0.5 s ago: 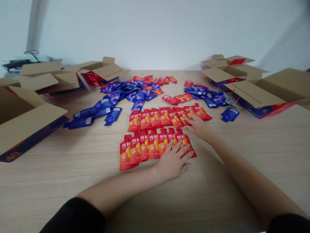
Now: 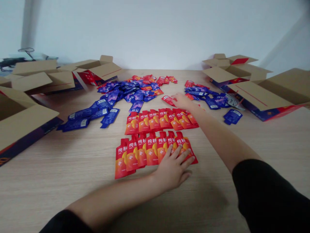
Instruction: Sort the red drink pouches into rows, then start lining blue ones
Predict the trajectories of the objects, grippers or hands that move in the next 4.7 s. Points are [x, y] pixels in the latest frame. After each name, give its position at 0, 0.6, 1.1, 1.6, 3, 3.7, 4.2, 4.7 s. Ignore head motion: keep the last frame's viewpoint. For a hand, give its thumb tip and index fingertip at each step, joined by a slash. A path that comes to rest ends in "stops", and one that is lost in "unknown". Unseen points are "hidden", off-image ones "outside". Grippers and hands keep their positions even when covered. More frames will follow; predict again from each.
red drink pouch: [170, 101] [172, 93] [207, 141] [215, 149] [197, 147] stops
red drink pouch: [188, 101] [188, 101] [188, 101] [188, 101] [188, 101] [182, 95] [220, 147] [204, 149]
left hand: [193, 175]/[195, 159] [191, 174]/[194, 159] [191, 173]/[195, 159] [191, 173]/[193, 156] [199, 180]/[200, 164] stops
right hand: [173, 100]/[172, 99] [176, 93]/[178, 93] [210, 149]/[207, 150] [219, 157]/[210, 145] [185, 100]/[186, 97] [182, 99]/[184, 96] [229, 152]/[220, 147] [200, 157]/[197, 147]

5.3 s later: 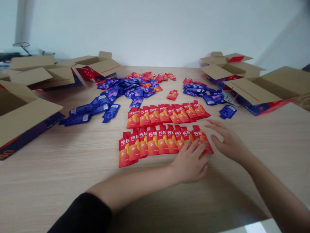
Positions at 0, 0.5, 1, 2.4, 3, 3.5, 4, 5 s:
red drink pouch: [172, 95] [175, 90] [178, 84] [209, 138] [211, 138] hidden hidden hidden
red drink pouch: [157, 89] [157, 89] [157, 89] [157, 89] [157, 89] [156, 89] [168, 84] [213, 134]
left hand: [207, 166]/[208, 151] [211, 164]/[211, 152] [211, 165]/[211, 151] [208, 163]/[206, 146] [215, 166]/[215, 153] unknown

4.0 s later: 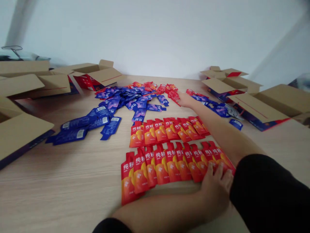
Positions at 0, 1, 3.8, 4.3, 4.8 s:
red drink pouch: [174, 98] [227, 154] hidden [237, 159] [237, 159]
red drink pouch: hidden hidden [146, 87] [191, 117] [280, 174]
red drink pouch: hidden hidden [147, 96] [187, 126] [256, 177]
right hand: [178, 101]/[177, 97] [234, 165]/[225, 155] [148, 92]/[150, 91] unknown

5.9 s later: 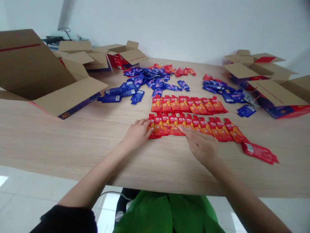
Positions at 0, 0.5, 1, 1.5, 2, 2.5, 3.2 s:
red drink pouch: [259, 153] [259, 153] [259, 153] [267, 150] [204, 164] [184, 137] [169, 122]
left hand: [153, 129]/[154, 124] [150, 133]/[149, 123] [148, 127]/[149, 122] [171, 133]/[173, 137] [211, 177]/[194, 175] [180, 132]/[178, 145] [156, 127]/[161, 125]
right hand: [188, 134]/[178, 129] [160, 133]/[151, 130] [183, 132]/[176, 127] [263, 153]/[263, 151] [202, 152]/[204, 157] [185, 143]/[174, 132] [178, 126]/[166, 121]

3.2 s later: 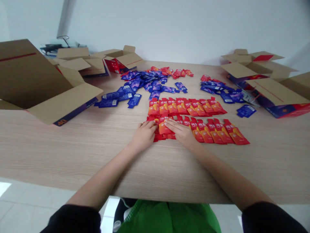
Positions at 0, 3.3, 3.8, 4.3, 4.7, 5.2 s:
red drink pouch: hidden [196, 61] [258, 132] [280, 150] [213, 146] [194, 140]
red drink pouch: hidden [204, 49] [270, 157] outside stops
left hand: [153, 131]/[158, 129] [164, 143]/[170, 140] [164, 144]/[171, 136] [193, 142]/[199, 139] [220, 156]/[213, 160] [196, 156]/[195, 155]
right hand: [175, 129]/[163, 125] [202, 59]/[204, 58] [265, 139]/[264, 138] [300, 148]/[288, 144] [220, 137]/[215, 134] [194, 123]/[190, 119]

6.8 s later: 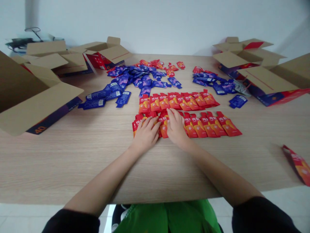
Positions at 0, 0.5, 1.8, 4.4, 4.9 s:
red drink pouch: [298, 165] outside [191, 124] [178, 136] [178, 136]
bunch of red drink pouches: hidden hidden [201, 70] [182, 67] hidden
left hand: [157, 130]/[161, 123] [161, 132]/[165, 128] [169, 134]/[167, 122] unknown
right hand: [171, 121]/[166, 110] [274, 153]/[281, 146] [193, 123]/[186, 118] [179, 67]/[182, 66] unknown

